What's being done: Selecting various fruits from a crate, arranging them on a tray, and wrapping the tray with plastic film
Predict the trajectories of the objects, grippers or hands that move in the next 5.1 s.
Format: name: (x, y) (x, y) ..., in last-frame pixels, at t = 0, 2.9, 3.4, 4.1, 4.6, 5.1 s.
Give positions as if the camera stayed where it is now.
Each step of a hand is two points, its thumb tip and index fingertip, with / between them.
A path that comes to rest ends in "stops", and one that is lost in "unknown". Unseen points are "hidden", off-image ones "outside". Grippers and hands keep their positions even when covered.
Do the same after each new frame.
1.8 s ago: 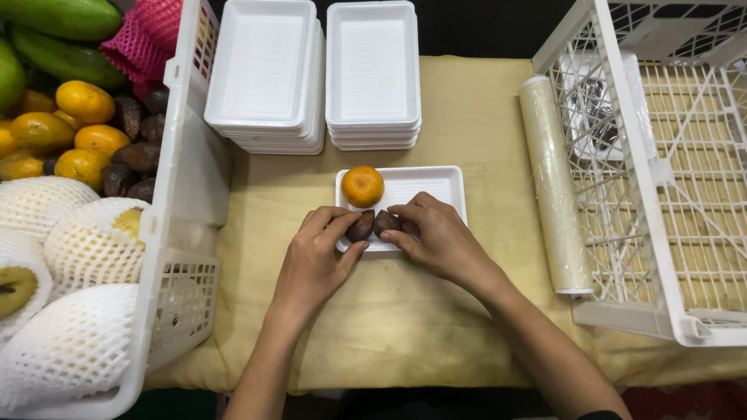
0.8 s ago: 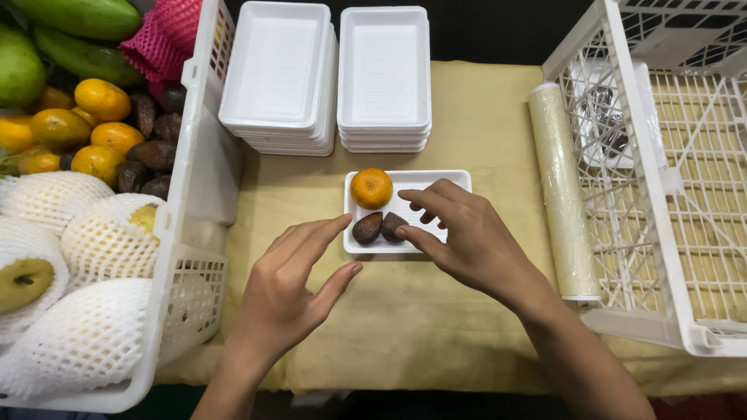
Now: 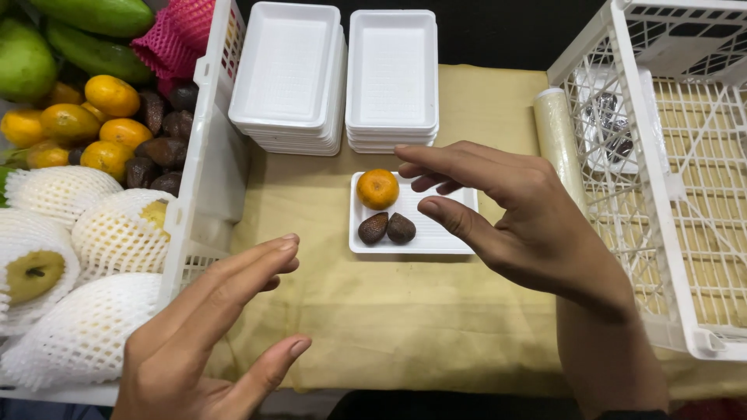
orange tangerine: (112, 96) (112, 96) (112, 96) (112, 96) (104, 85) (99, 82)
right hand: (424, 204)/(402, 155) (62, 75)/outside (74, 91)/outside (86, 101)/(58, 26) (97, 97)/(79, 20) (98, 94)/(87, 13)

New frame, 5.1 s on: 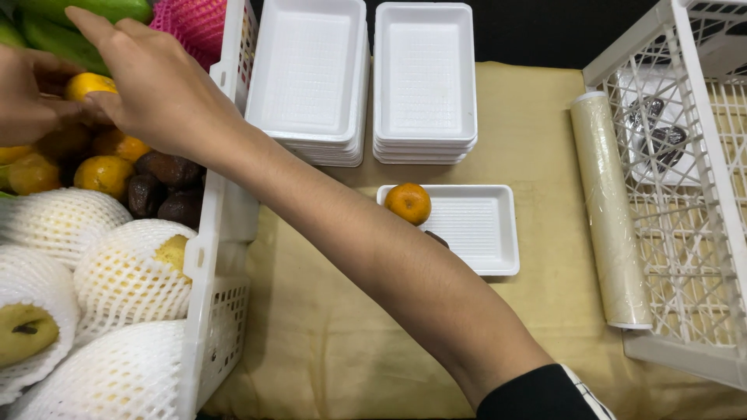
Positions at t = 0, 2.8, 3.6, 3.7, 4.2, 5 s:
orange tangerine: (92, 92) (217, 50) (405, 44) (416, 48) (481, 54) (518, 116)
left hand: (104, 108)/(93, 78) (142, 59)/(149, 10) (323, 81)/outside (343, 81)/outside (418, 94)/outside (460, 141)/(464, 63)
right hand: (89, 100)/(71, 4) (157, 66)/(160, 6) (332, 75)/outside (352, 78)/outside (424, 89)/outside (471, 137)/(497, 67)

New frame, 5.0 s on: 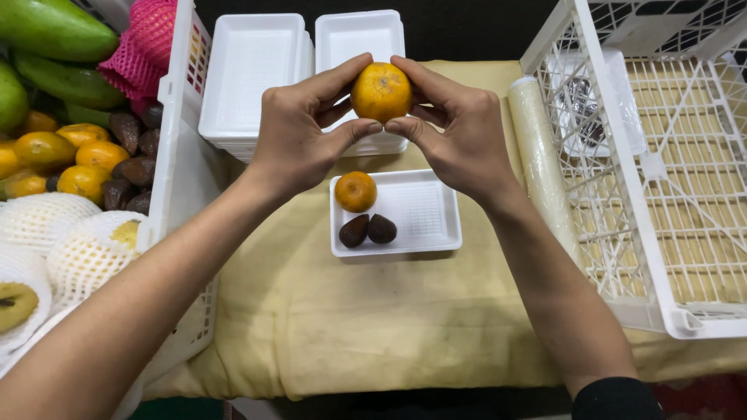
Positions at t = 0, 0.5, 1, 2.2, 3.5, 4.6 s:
orange tangerine: (382, 93) (394, 122) (394, 153) (399, 185) (400, 188) (393, 187)
left hand: (378, 127)/(366, 58) (390, 147)/(380, 91) (391, 173)/(384, 125) (389, 207)/(394, 167) (391, 209)/(396, 168) (361, 200)/(375, 157)
right hand: (387, 123)/(396, 60) (398, 146)/(405, 90) (400, 175)/(404, 126) (402, 203)/(404, 162) (408, 205)/(402, 165) (429, 170)/(417, 125)

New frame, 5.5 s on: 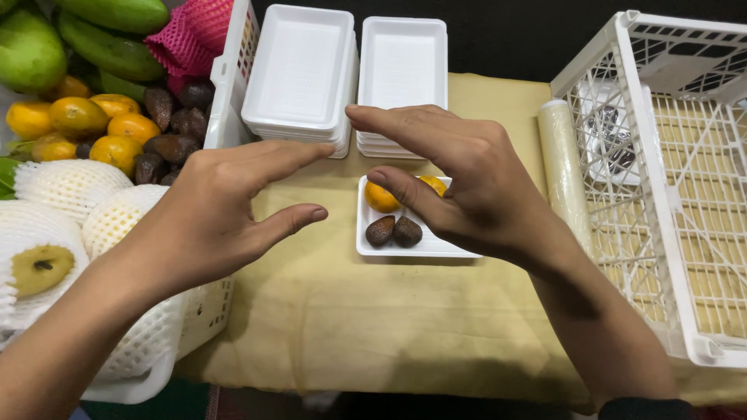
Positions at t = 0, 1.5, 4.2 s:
apple in pink foam net: (210, 20) (210, 20) (204, 38)
left hand: (322, 213)/(330, 146) (141, 148)/(136, 97) (200, 43)/(201, 33)
right hand: (373, 173)/(355, 115) (196, 123)/(148, 63) (209, 38)/(227, 40)

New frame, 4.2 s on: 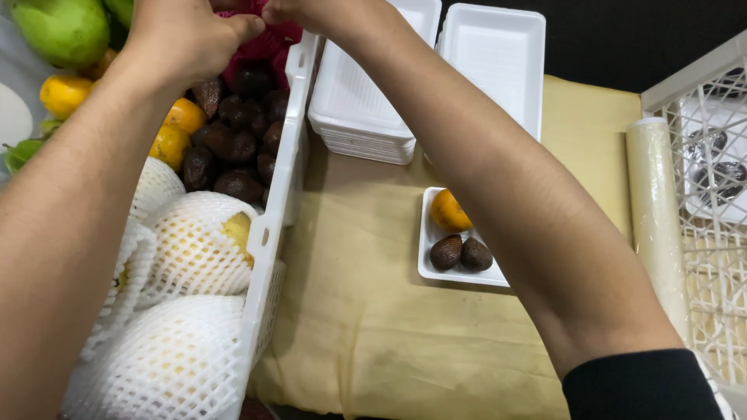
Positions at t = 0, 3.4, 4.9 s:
apple in pink foam net: (275, 21) outside (372, 1)
left hand: (262, 23)/(263, 11) outside (367, 35)/outside

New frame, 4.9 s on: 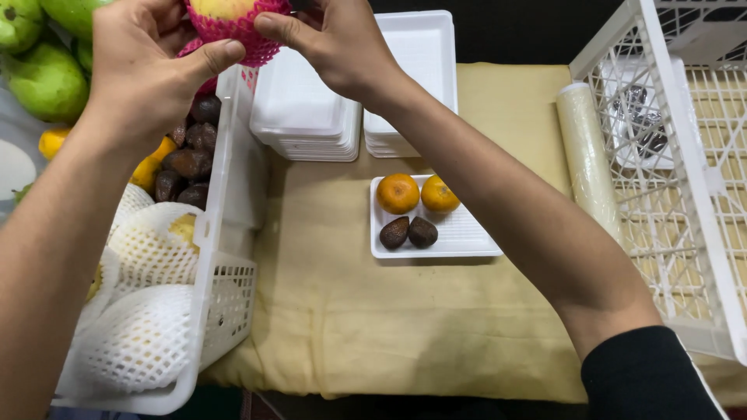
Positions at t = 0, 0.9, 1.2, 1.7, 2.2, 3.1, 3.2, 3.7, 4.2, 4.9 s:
apple in pink foam net: (237, 19) (371, 59) (406, 74) (442, 102) (474, 128) (486, 168) (485, 170) (490, 188) (491, 198) (491, 210)
left hand: (247, 45)/(227, 4) (380, 97)/(358, 22) (411, 117)/(389, 31) (443, 147)/(414, 63) (471, 174)/(446, 94) (482, 206)/(466, 134) (485, 211)/(467, 136) (487, 225)/(476, 154) (481, 232)/(475, 165) (474, 245)/(479, 179)
right hand: (257, 20)/(262, 10) (392, 73)/(392, 31) (427, 93)/(432, 37) (465, 126)/(478, 60) (496, 158)/(511, 94) (494, 212)/(516, 131) (491, 216)/(516, 132) (482, 235)/(507, 150) (480, 243)/(503, 157) (481, 250)/(504, 176)

